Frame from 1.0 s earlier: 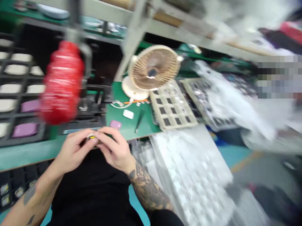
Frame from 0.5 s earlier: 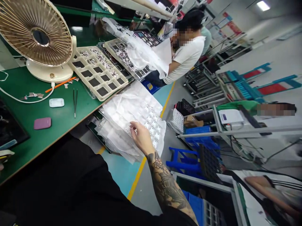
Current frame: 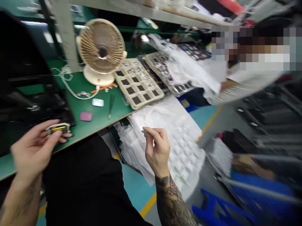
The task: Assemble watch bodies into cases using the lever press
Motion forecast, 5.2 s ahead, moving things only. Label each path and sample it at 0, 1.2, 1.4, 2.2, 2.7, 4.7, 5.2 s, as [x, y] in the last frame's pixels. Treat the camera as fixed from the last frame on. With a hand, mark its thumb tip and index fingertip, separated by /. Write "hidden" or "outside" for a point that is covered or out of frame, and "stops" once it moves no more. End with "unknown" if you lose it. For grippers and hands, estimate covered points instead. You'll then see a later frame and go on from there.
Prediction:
red-handled press lever: [37, 77] [37, 77] [37, 77] hidden outside hidden hidden
cream watch body: hidden [53, 126] [54, 128] [35, 128] [16, 144] outside hidden
right hand: [146, 134]/[142, 128] [64, 126]/[57, 117] [61, 126]/[57, 124] unknown

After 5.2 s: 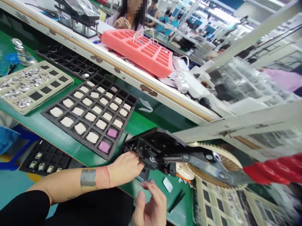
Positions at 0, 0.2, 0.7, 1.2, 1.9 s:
black foam tray of mostly cream watches: [92, 114] [92, 114] [92, 114] [97, 118] [99, 115]
left hand: [141, 168]/[142, 164] [142, 172]/[142, 167] [128, 97]/[130, 96] [118, 100]/[123, 97] [127, 99]/[129, 95]
right hand: [142, 191]/[146, 186] [140, 189]/[143, 184] [100, 172]/[97, 161] [107, 158]/[103, 152] [104, 158]/[103, 154]

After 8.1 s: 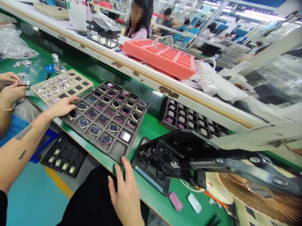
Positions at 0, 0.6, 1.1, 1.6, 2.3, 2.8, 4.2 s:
black foam tray of dark-screened watches: [106, 119] [119, 120] stops
black tweezers: [213, 221] [213, 221] [213, 221] outside outside outside outside
purple watch body: [126, 136] [126, 136] [126, 136] [129, 136] [157, 189] [156, 190] [155, 186]
left hand: [76, 109]/[79, 102] [119, 164]/[133, 161] [121, 149]/[132, 144] [130, 141]/[131, 140] [159, 195]/[161, 185] [159, 193]/[161, 185] [158, 190]/[159, 176]
right hand: [114, 176]/[115, 166] outside/[183, 217] outside/[210, 222] outside [170, 211]/[177, 211] [169, 207]/[173, 206] [181, 217]/[186, 214]

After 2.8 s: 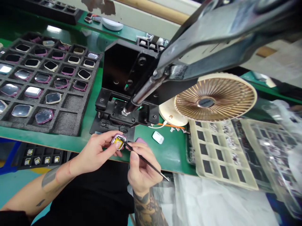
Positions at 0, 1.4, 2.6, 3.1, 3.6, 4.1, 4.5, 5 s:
black tweezers: [145, 161] [152, 160] [190, 118] [170, 144] stops
purple watch body: [118, 143] [116, 139] [115, 142] [119, 142] [119, 151] [118, 141] stops
purple watch back cover: [140, 141] [140, 141] [140, 141] [140, 141] [132, 147] [120, 156] [117, 149] [118, 139]
left hand: [121, 144]/[124, 135] [118, 143]/[121, 128] [116, 142]/[116, 129] [122, 146]/[122, 139] [121, 152]/[122, 150] [120, 142]/[123, 132] [121, 143]/[122, 132] [118, 141]/[124, 132]
right hand: [132, 151]/[133, 149] [141, 155]/[144, 150] [188, 113]/[186, 106] [162, 152]/[161, 141] [146, 147]/[141, 142] [127, 158]/[129, 152] [123, 156]/[120, 148] [123, 146]/[119, 139]

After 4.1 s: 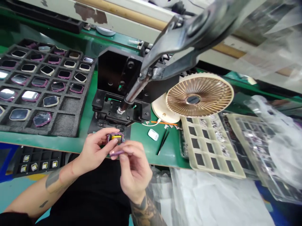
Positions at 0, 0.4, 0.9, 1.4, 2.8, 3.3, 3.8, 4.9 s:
purple watch body: [116, 139] [116, 136] [116, 138] [119, 143] hidden hidden [115, 146] [122, 154]
purple watch back cover: [118, 153] [115, 147] [116, 137] [119, 141] hidden hidden [112, 142] [122, 153]
left hand: [117, 140]/[119, 130] [118, 140]/[119, 131] [115, 139]/[121, 130] [115, 143]/[122, 138] unknown
right hand: [124, 154]/[125, 148] [120, 153]/[118, 145] [120, 144]/[116, 137] [124, 142]/[122, 140] [299, 172]/[285, 162] [269, 152]/[277, 156] [289, 153]/[281, 148] [124, 157]/[126, 144]

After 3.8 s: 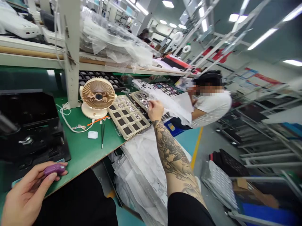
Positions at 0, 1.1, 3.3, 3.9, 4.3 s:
red-handled press lever: hidden hidden [42, 99] [62, 126] [62, 126]
black tweezers: [102, 134] [102, 134] hidden [105, 128] [96, 132]
purple watch back cover: [54, 168] [59, 172] hidden hidden hidden
purple watch body: outside outside outside [7, 163] [38, 176]
left hand: [58, 171]/[58, 163] [59, 172]/[66, 169] outside unknown
right hand: [152, 103]/[150, 101] [58, 175]/[62, 160] unknown

